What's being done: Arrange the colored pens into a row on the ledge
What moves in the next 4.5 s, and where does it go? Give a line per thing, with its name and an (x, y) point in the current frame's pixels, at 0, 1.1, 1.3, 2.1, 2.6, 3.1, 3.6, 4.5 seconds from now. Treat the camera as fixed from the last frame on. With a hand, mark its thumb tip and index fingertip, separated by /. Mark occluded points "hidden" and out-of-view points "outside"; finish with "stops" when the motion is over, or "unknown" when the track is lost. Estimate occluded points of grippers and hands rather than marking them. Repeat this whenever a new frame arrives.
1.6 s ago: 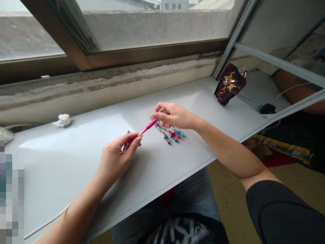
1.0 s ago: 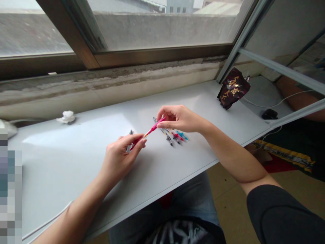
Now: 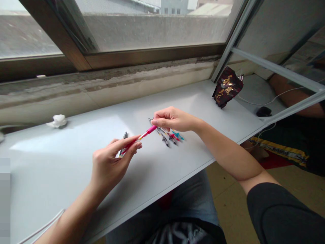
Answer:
pink gel pen: (140, 138) (147, 143) (145, 142) (147, 142) (149, 140) (149, 138) (150, 138) (158, 134)
gray gel pen: (124, 139) (124, 139) (124, 139) (124, 139) (124, 139) (124, 139) (124, 139) (128, 151)
left hand: (140, 144)/(140, 137) (155, 163)/(157, 165) (156, 163)/(156, 163) (156, 165)/(159, 161) (155, 161)/(161, 156) (154, 161)/(161, 157) (154, 160)/(160, 158) (132, 146)/(126, 151)
right hand: (147, 126)/(164, 128) (139, 132)/(153, 135) (137, 139)/(149, 139) (137, 140)/(151, 141) (142, 136)/(154, 139) (142, 137)/(154, 138) (144, 136)/(155, 137) (150, 135)/(158, 129)

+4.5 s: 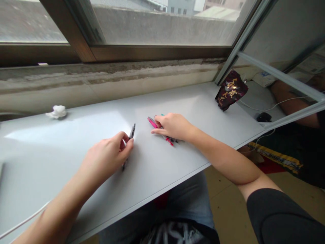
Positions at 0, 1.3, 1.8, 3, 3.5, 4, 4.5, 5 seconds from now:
pink gel pen: (160, 131) (146, 137) stops
gray gel pen: (128, 146) (140, 139) (140, 139) (149, 133) (151, 135) (145, 137) (143, 131) (140, 131)
turquoise gel pen: hidden (170, 130) (163, 133) (160, 135) stops
pink gel pen: hidden (166, 131) (160, 133) (156, 135) stops
gray gel pen: hidden (158, 132) (153, 133) (150, 135) stops
gray gel pen: hidden (163, 132) (157, 134) (153, 135) stops
left hand: (133, 142)/(126, 147) (140, 140)/(139, 144) (142, 139)/(141, 142) (143, 142)/(145, 139) (142, 142)/(138, 155) (142, 141)/(140, 151) (137, 139)/(138, 146) (135, 137)/(136, 144)
right hand: (152, 132)/(159, 127) (157, 124)/(168, 126) (151, 128)/(162, 130) (142, 127)/(165, 135) (153, 140)/(163, 134) (155, 130)/(157, 125) (152, 129)/(158, 127) (155, 124)/(158, 120)

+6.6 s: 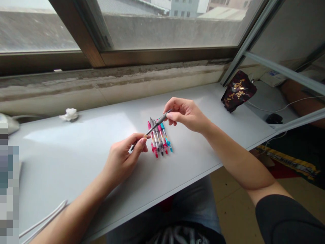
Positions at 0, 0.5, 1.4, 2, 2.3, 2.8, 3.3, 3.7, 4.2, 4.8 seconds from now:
gray gel pen: (151, 130) (150, 135) (149, 134) (149, 136) (164, 133) (160, 140) (159, 142) (156, 140) (153, 137) (145, 134)
left hand: (144, 141)/(148, 142) (146, 140)/(148, 143) (146, 139)/(147, 138) (147, 140)/(147, 146) (158, 154)/(165, 138) (162, 161)/(168, 154) (167, 169)/(165, 158) (164, 165)/(161, 158) (162, 162)/(158, 156) (157, 156)/(150, 150)
right hand: (166, 116)/(166, 114) (163, 123)/(169, 126) (157, 124)/(176, 135) (156, 124)/(173, 131) (156, 121)/(174, 129) (152, 124)/(168, 133) (147, 133)/(166, 138) (147, 139)/(165, 138) (149, 146)/(162, 146) (162, 127)/(170, 131)

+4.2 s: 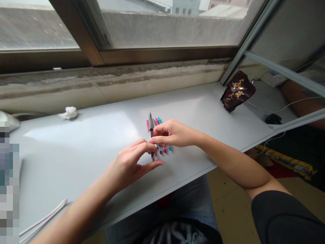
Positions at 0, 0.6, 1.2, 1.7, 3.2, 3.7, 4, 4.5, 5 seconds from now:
pink gel pen: (149, 134) (149, 134) (149, 134) (148, 137) (141, 144) stops
gray gel pen: (151, 136) (144, 133) (144, 136) (143, 137) (133, 139) stops
turquoise gel pen: (166, 137) (166, 137) (165, 135) (161, 136) (156, 133) (159, 136) (156, 133) (148, 131) (146, 128)
pink gel pen: (161, 137) (161, 137) (161, 137) (156, 137) (152, 140) stops
gray gel pen: (156, 136) (156, 136) (156, 136) (150, 136) (145, 141) stops
gray gel pen: (158, 137) (158, 137) (158, 137) (153, 137) (148, 141) stops
left hand: (160, 161)/(156, 155) (155, 155)/(148, 149) (153, 153)/(147, 151) (155, 156)/(149, 153) (151, 146)/(150, 140) (149, 145)/(152, 146) (145, 143)/(149, 143) (142, 138)/(145, 137) (141, 138)/(144, 138)
right hand: (147, 145)/(160, 145) (161, 126)/(169, 131) (164, 136)/(170, 138) (159, 137)/(164, 138) (148, 122)/(169, 135) (152, 130)/(175, 140) (157, 139)/(165, 131) (159, 120)/(164, 123) (159, 119)/(165, 111)

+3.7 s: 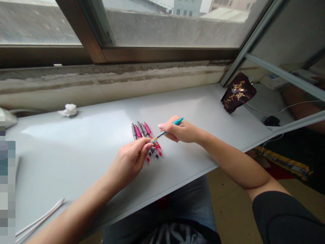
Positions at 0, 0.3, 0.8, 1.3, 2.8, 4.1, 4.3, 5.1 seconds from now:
turquoise gel pen: (161, 134) (159, 132) (150, 129) (149, 126) (148, 133) (149, 129) (151, 131) (160, 138)
left hand: (151, 144)/(154, 145) (146, 141)/(151, 142) (144, 137)/(146, 136) (142, 136)/(145, 137) (148, 140)/(145, 139) (144, 137)/(140, 137) (150, 142)/(149, 131) (163, 163)/(167, 154)
right hand: (154, 129)/(177, 139) (160, 138)/(167, 130) (161, 119)/(166, 122) (162, 118)/(167, 110) (160, 120)/(170, 128) (160, 118)/(174, 127) (155, 117)/(161, 126) (152, 125)/(164, 133)

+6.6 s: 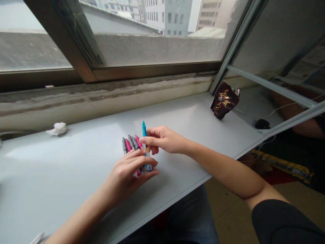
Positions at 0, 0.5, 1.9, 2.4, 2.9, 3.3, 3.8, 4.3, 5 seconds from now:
turquoise gel pen: (147, 147) (152, 140) (161, 146) (158, 149) stops
pink gel pen: (142, 149) (142, 149) (143, 149) (137, 138) (147, 143) (146, 147) (139, 143) (138, 143) (141, 138)
left hand: (155, 169)/(155, 167) (153, 163)/(156, 153) (149, 160)/(139, 166) (127, 145)/(126, 154) (141, 155)/(137, 153) (137, 155)/(140, 166) (131, 152)/(132, 158) (132, 151)/(135, 156) (134, 152)/(135, 154)
right hand: (131, 145)/(144, 148) (142, 136)/(154, 139) (153, 139)/(162, 141) (143, 142)/(157, 149) (142, 126)/(164, 137) (145, 149)/(156, 143) (151, 127)/(157, 133) (151, 130)/(154, 125) (156, 117)/(158, 109)

